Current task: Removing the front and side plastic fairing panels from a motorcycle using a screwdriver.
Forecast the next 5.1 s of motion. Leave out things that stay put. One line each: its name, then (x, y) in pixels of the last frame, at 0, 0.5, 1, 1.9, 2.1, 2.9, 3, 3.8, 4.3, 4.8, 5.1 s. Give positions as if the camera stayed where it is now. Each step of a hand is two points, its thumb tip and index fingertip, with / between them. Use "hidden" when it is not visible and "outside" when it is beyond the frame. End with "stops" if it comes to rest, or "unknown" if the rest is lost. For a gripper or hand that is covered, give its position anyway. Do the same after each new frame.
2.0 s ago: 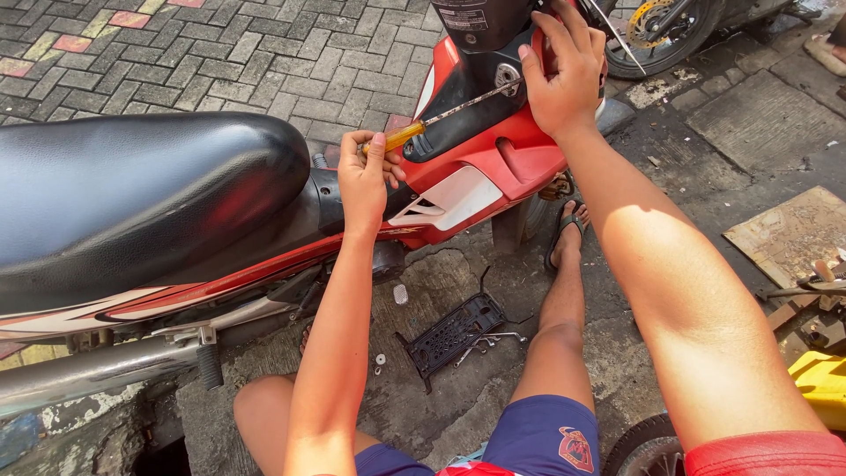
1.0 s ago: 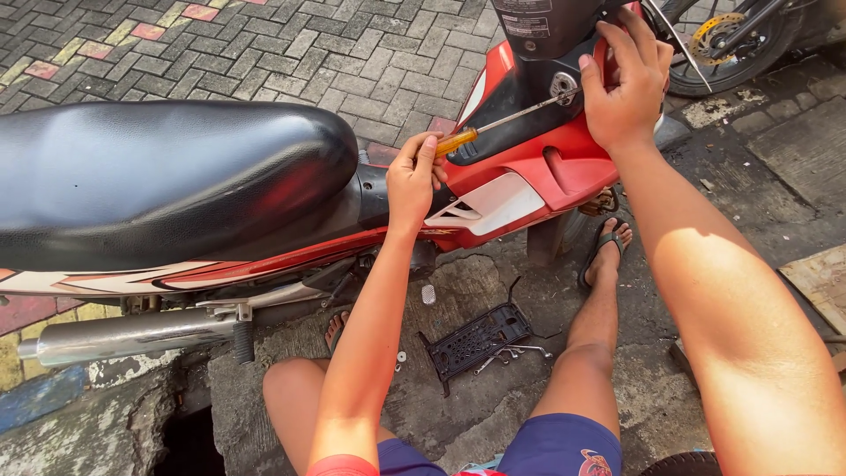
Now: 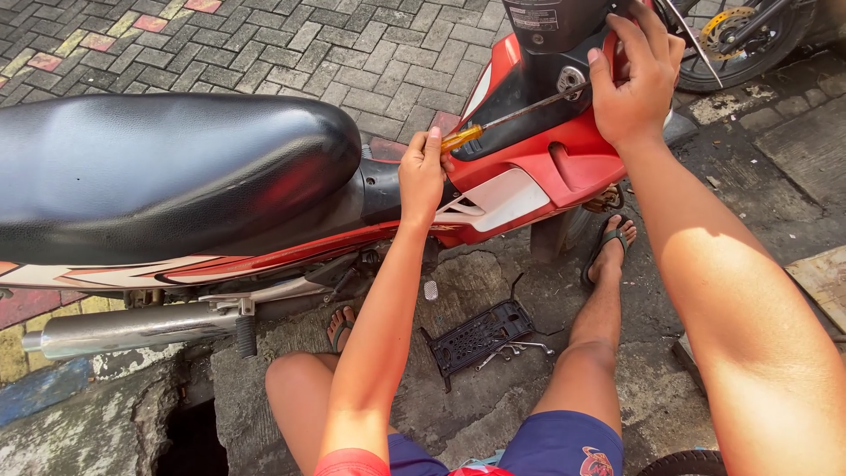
yellow-handled screwdriver: (494, 123) (498, 125) (497, 126) (504, 127) (502, 127) (500, 131) (503, 134) (508, 141) (513, 146) (518, 147) (511, 149)
left hand: (435, 131)/(441, 157) (439, 143)/(441, 153) (438, 135)/(445, 161) (442, 139)/(442, 175) (442, 146)/(444, 158) (446, 142)/(448, 173) (462, 153)/(462, 164) (465, 160)/(447, 191) (470, 168)/(483, 188) stops
right hand: (598, 52)/(608, 19) (597, 52)/(608, 19) (599, 52)/(608, 18) (598, 52)/(608, 18) (597, 52)/(608, 19) (625, 45)/(611, 18) (626, 45)/(611, 17) (623, 47)/(612, 20) (622, 49)/(613, 20) (597, 101)/(591, 77) (599, 88)/(595, 87)

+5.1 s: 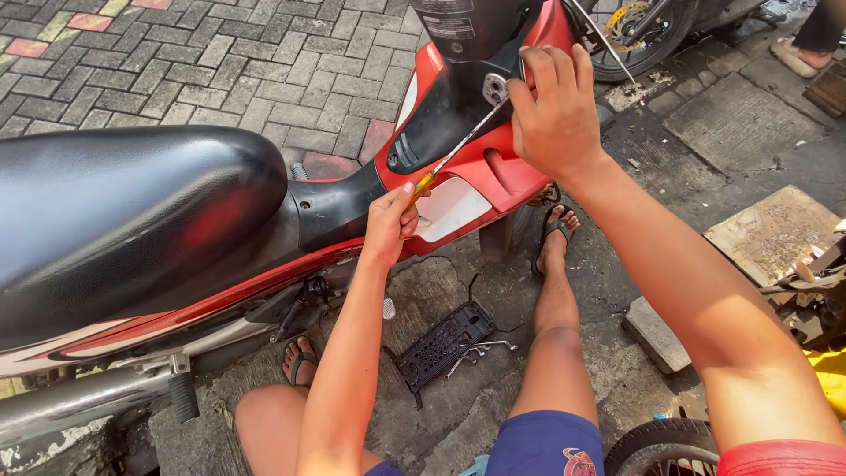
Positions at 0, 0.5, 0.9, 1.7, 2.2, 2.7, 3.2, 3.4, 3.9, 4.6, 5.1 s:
yellow-handled screwdriver: (448, 159) (427, 162) (428, 172) (302, 315) (316, 313) (370, 312) (364, 314) (356, 318) (353, 317) (355, 303) (347, 303)
small dark screw: hidden hidden hidden (520, 347) (477, 363) (432, 373) hidden hidden hidden hidden hidden
left hand: (409, 184)/(429, 196) (389, 187)/(401, 192) (394, 196)/(403, 198) (278, 347)/(288, 341) (289, 346)/(297, 338) (334, 336)/(340, 329) (328, 334)/(336, 334) (320, 338)/(329, 339) (314, 340)/(324, 340) (325, 329)/(331, 324) (335, 339)/(349, 334)
right hand: (526, 92)/(522, 91) (506, 80)/(511, 89) (507, 104)/(510, 108) (507, 343)/(506, 340) (469, 367)/(469, 364) (428, 373)/(429, 373) (415, 360)/(424, 362) (415, 361)/(428, 359) (415, 362)/(424, 363) (401, 378)/(404, 380) (393, 357)/(391, 353)

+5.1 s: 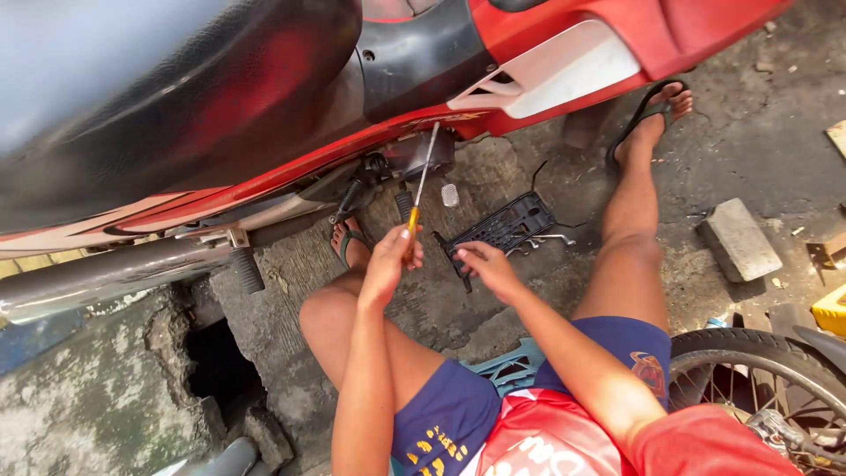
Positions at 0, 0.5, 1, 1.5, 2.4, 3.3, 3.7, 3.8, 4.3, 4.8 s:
yellow-handled screwdriver: (419, 193) (471, 211) (516, 188) (521, 156) (512, 150) (514, 150) (506, 145) (503, 146) stops
left hand: (406, 232)/(420, 227) (465, 255)/(473, 241) (483, 241)/(484, 223) (427, 103)/(413, 37) (408, 151)/(394, 103) stops
right hand: (461, 253)/(457, 247) (467, 255)/(459, 257) (514, 229)/(511, 227) (534, 200)/(527, 198) (524, 191)/(520, 187) (525, 175)/(518, 182) (515, 155)/(496, 147) (512, 157)/(496, 147) (509, 159)/(492, 154) (504, 162)/(491, 159)

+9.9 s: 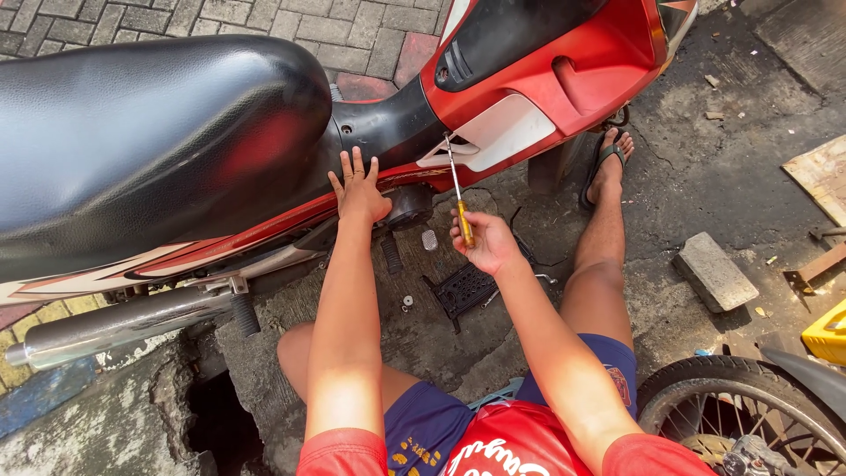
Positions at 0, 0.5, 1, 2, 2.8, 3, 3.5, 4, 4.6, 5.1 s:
left hand: (386, 201)/(373, 161) (386, 202)/(373, 161) (386, 203)/(373, 161) (445, 151)/(440, 142) (451, 135)/(448, 142) (451, 136)/(450, 144) (450, 136)/(449, 144) (452, 137)/(453, 151) (454, 136)/(456, 145) (445, 135)/(454, 142)
right hand: (463, 216)/(452, 214) (463, 214)/(460, 214) (459, 210)/(460, 217) (462, 217)/(461, 223) stops

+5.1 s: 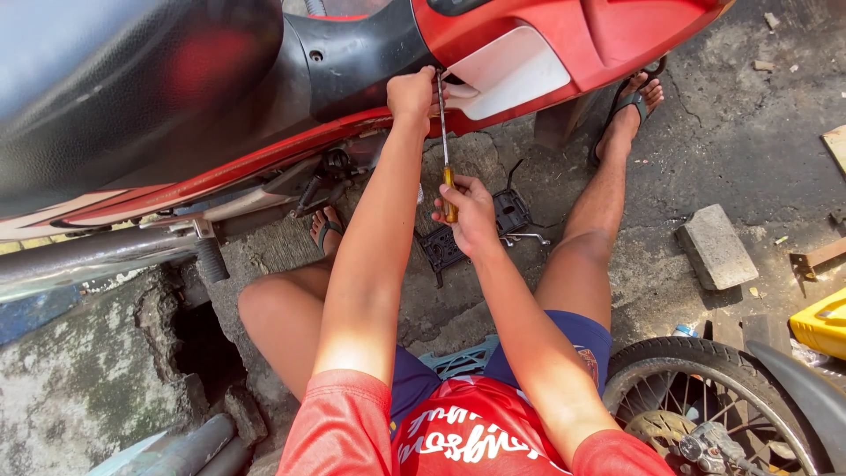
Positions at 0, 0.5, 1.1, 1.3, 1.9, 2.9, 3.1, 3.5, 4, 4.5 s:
yellow-handled screwdriver: (446, 151) (446, 152) (456, 187) (470, 205) (455, 238) (417, 278) (423, 278) (455, 251) (468, 239) (492, 234)
small silver screw: hidden hidden (439, 102) (430, 125) hidden hidden hidden hidden hidden hidden
left hand: (431, 70)/(441, 80) (439, 69)/(439, 78) (438, 101)/(438, 101) (432, 124)/(432, 120) (412, 250)/(412, 249) (385, 269)/(391, 267) (381, 261)/(389, 260) (402, 215)/(410, 218) (395, 93)/(380, 64) (409, 97)/outside
right hand: (445, 187)/(448, 180) (442, 187)/(452, 178) (454, 221)/(465, 205) (465, 240)/(471, 221) (455, 268)/(459, 254) (424, 292)/(435, 290) (434, 293)/(445, 291) (450, 279)/(453, 279) (452, 258)/(460, 266) (473, 251)/(480, 259)

